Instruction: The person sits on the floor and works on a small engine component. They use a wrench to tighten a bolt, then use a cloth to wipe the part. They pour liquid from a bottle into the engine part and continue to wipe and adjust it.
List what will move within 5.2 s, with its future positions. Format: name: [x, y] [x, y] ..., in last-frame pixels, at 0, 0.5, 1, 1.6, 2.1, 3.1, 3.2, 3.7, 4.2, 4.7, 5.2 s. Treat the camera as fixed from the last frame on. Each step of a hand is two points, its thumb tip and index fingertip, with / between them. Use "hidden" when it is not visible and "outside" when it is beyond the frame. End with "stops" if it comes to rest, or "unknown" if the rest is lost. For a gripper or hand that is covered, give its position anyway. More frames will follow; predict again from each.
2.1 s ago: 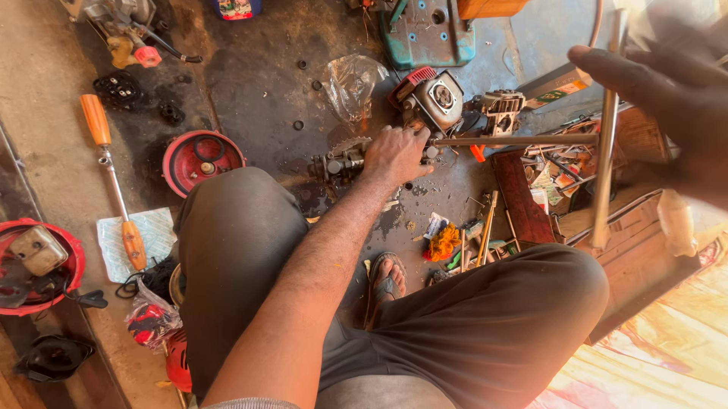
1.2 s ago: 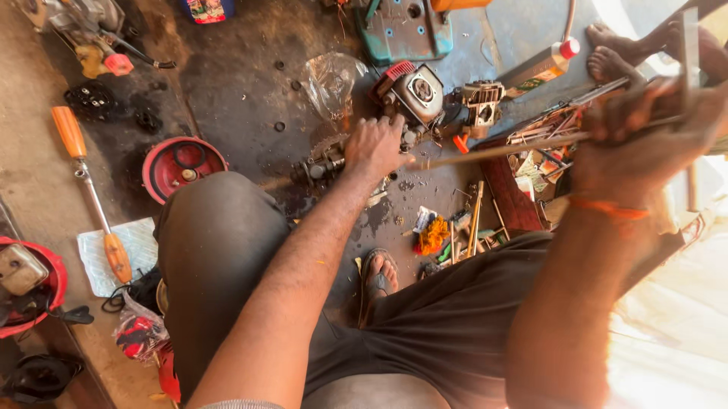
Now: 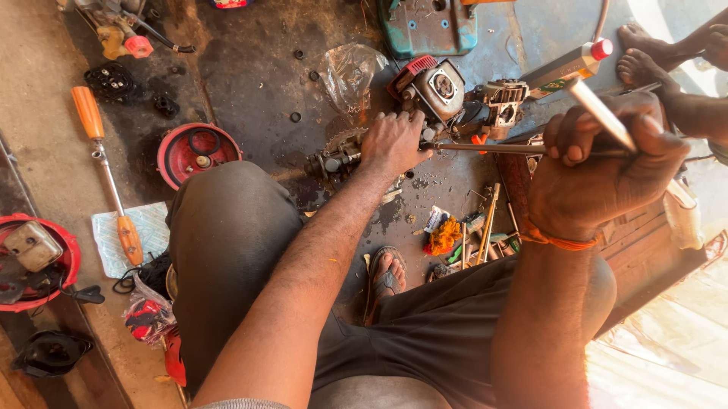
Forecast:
T-handle socket wrench: [540, 149] [541, 139] [536, 127] [548, 119] [533, 135] [546, 155] [546, 160] [529, 185] [530, 176] [578, 146] [553, 108]
left hand: [431, 156]/[415, 111] [431, 157]/[415, 114] [431, 155]/[419, 113] [435, 154]/[421, 117] [435, 157]/[422, 119] [434, 166]/[430, 119] [430, 167]/[421, 127] [431, 170]/[424, 130] [429, 170]/[423, 137] [436, 162]/[417, 107] [435, 165]/[417, 117]
right hand: [665, 126]/[608, 142] [610, 108]/[596, 63] [619, 72]/[636, 23] [636, 63]/[642, 23] [640, 82]/[613, 31] [600, 157]/[613, 78] [572, 172]/[589, 120] [551, 184]/[588, 194] [620, 148]/[611, 181] outside/[690, 131] outside/[622, 74]

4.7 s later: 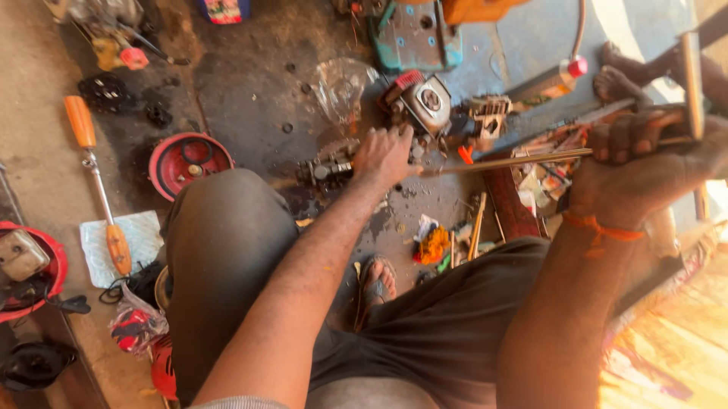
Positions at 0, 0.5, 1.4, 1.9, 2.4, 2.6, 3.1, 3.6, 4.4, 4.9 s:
T-handle socket wrench: [557, 157] [532, 119] [514, 127] [539, 129] [535, 162] [527, 162] [516, 167] [524, 177] [504, 250] [436, 263]
left hand: [425, 172]/[406, 119] [424, 175]/[407, 128] [422, 170]/[409, 138] [422, 173]/[412, 123] [420, 178]/[405, 141] [420, 175]/[403, 141] [419, 177]/[403, 142] [420, 189]/[401, 139] [370, 124]/[346, 93] [194, 166]/[159, 129]
right hand: outside/[658, 142] [695, 105]/[594, 90] [524, 129]/[574, 108] [712, 103]/[600, 101] [718, 160]/[596, 167] [694, 154]/[585, 169] [522, 180]/[565, 154] [571, 170]/[568, 168] [493, 225]/[464, 242] [415, 254]/[405, 266]

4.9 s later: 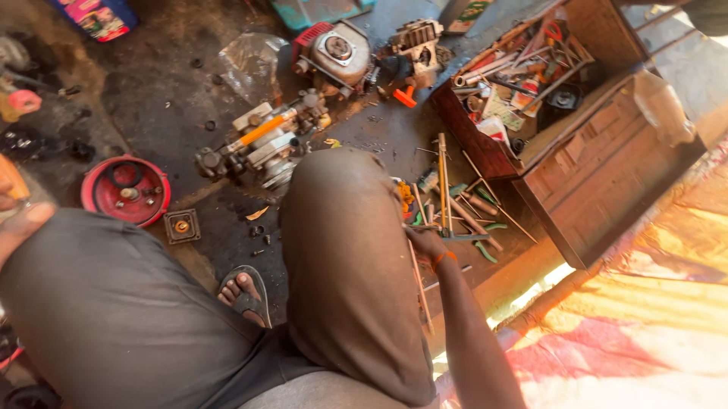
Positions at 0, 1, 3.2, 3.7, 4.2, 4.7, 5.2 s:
T-handle socket wrench: [419, 222] [399, 224] stops
orange and red cloth: [403, 198] [346, 141] hidden hidden [115, 177] [197, 172] [257, 169]
green-handled screwdriver: [487, 198] [487, 198] [487, 198] [485, 201] [496, 177] [438, 98] [332, 143]
metal pump assembly with gear and orange tube: [264, 139] [264, 139] [264, 139] [264, 139] [264, 139] [279, 145] [282, 135]
left hand: [76, 190]/[41, 163] [267, 79]/[320, 98] unknown
right hand: [396, 218]/[393, 232] [386, 142]/[375, 105] [479, 211]/[480, 209] [470, 209]/[473, 209] [485, 194]/[482, 192] [443, 128]/[439, 122] [342, 146]/[346, 144]

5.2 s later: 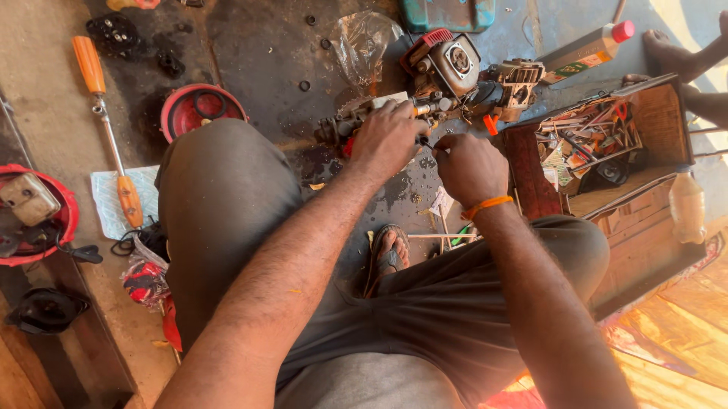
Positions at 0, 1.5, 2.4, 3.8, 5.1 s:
orange and red cloth: [350, 145] hidden [406, 164] [432, 187] [358, 156]
green-handled screwdriver: [430, 147] [448, 146] [476, 142] [510, 195] [512, 160]
small metal coil spring: hidden hidden [452, 126] [491, 140] [465, 168]
left hand: [414, 143]/[424, 130] [431, 140]/[432, 129] [442, 107]/[451, 118] [462, 132]/[470, 142] [463, 173]/[455, 158]
right hand: [438, 152]/[438, 151] [451, 156]/[445, 160] [446, 151]/[464, 131] [507, 155]/[502, 158] [477, 160]/[478, 171]

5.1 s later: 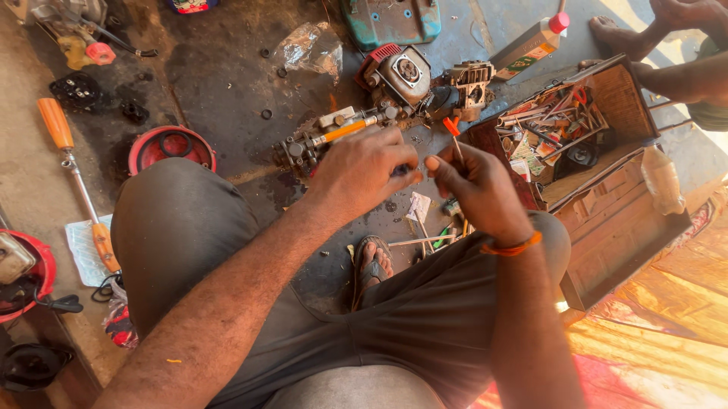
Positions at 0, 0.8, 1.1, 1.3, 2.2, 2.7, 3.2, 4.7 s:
orange and red cloth: [315, 173] [323, 137] [371, 176] [362, 176] [317, 142] [321, 145] [332, 150] [288, 176]
green-handled screwdriver: [461, 157] [465, 169] [454, 180] [459, 178] [420, 132] [415, 129] [410, 126] hidden
small metal coil spring: [419, 170] [445, 89] [419, 128] [416, 134] [393, 140] hidden hidden hidden
left hand: [418, 175]/[408, 162] [340, 77]/[335, 85] [396, 114]/[406, 112] [395, 131]/[394, 129] [334, 77]/[321, 98] [340, 75]/[325, 100] [354, 87]/[337, 108] [360, 115]/[347, 106]
right hand: [428, 161]/[432, 171] [473, 106]/[457, 129] [444, 131]/[430, 159] [445, 132]/[435, 149] [402, 128]/[413, 134] [388, 136]/[404, 135] [386, 143]/[398, 141] [325, 264]/[330, 250]

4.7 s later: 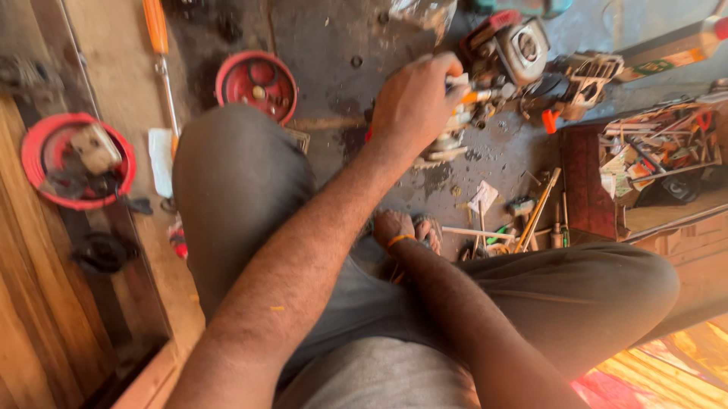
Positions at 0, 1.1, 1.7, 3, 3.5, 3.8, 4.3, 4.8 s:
orange and red cloth: [371, 134] [391, 131] [397, 131] [392, 134] [419, 132] [459, 152] [628, 174] [695, 189]
green-handled screwdriver: hidden [502, 149] [522, 127] [634, 138] hidden hidden hidden hidden
metal pump assembly with gear and orange tube: [444, 116] [429, 103] [431, 105] [440, 100] [455, 116] stops
left hand: [468, 87]/[456, 73] [466, 121]/[476, 104] [474, 132]/[476, 118] [475, 129]/[477, 104] [437, 65]/[430, 90] [465, 82]/[487, 125] [460, 84]/[481, 113] [396, 50]/[414, 72]
right hand: [369, 228]/[377, 215] [490, 166]/[494, 158] [514, 132]/[529, 124] [610, 148]/[623, 144] [559, 223]/[551, 218] [563, 205]/[621, 160] [635, 151]/[608, 149] [675, 193]/[674, 181]

